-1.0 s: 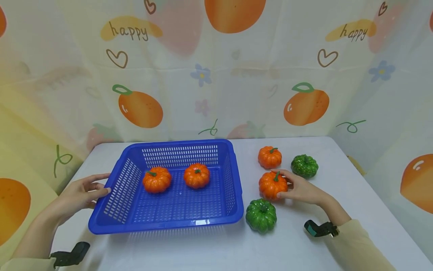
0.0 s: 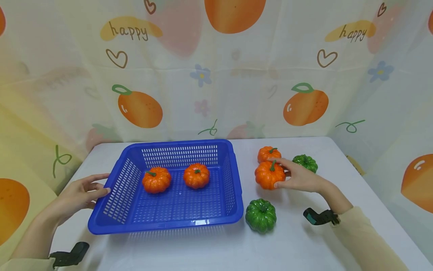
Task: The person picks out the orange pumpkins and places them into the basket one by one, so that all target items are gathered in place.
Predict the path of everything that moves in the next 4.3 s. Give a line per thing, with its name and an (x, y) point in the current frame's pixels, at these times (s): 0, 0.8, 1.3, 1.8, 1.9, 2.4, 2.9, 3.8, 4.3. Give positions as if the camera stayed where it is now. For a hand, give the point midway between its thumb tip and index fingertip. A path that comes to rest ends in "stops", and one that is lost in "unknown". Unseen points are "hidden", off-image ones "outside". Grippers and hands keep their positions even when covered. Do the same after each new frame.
orange toy pumpkin: (269, 175) (260, 158) (249, 151) (235, 146) (232, 145) (216, 147) (202, 151) (176, 166) (167, 177)
right hand: (267, 172) (256, 157) (245, 148) (231, 143) (228, 142) (212, 144) (198, 147) (171, 163) (162, 174)

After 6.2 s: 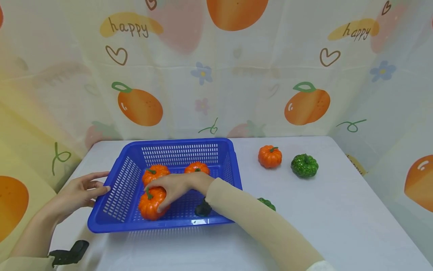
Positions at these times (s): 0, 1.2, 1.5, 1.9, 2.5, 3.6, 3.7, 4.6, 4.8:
right hand: (148, 200) (146, 201) (147, 199) (147, 197) (152, 186) (174, 165) (178, 162) (214, 147) (222, 143)

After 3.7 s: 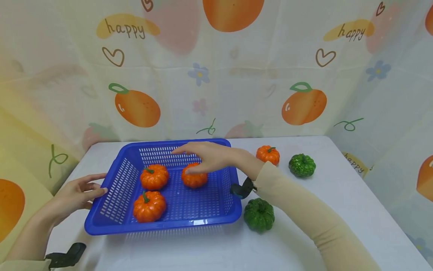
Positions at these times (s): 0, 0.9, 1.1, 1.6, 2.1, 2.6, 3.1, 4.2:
right hand: (175, 163) (211, 147) (220, 144) (240, 139) (254, 139) (264, 139) (265, 143) (263, 151)

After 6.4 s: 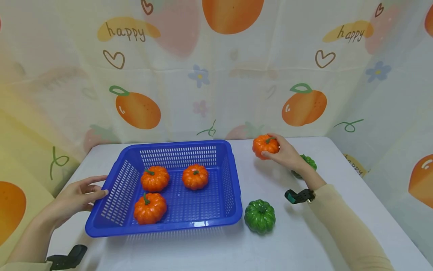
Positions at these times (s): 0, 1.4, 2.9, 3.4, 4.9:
orange toy pumpkin: (265, 147) (240, 149) (204, 173) (195, 181) (190, 202)
right hand: (261, 143) (233, 146) (197, 171) (189, 180) (182, 200)

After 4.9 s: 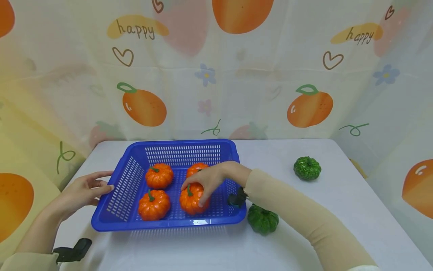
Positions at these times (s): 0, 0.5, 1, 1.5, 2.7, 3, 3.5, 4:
right hand: (187, 198) (187, 200) (188, 199) (188, 200) (187, 186) (198, 177) (220, 166) (246, 163)

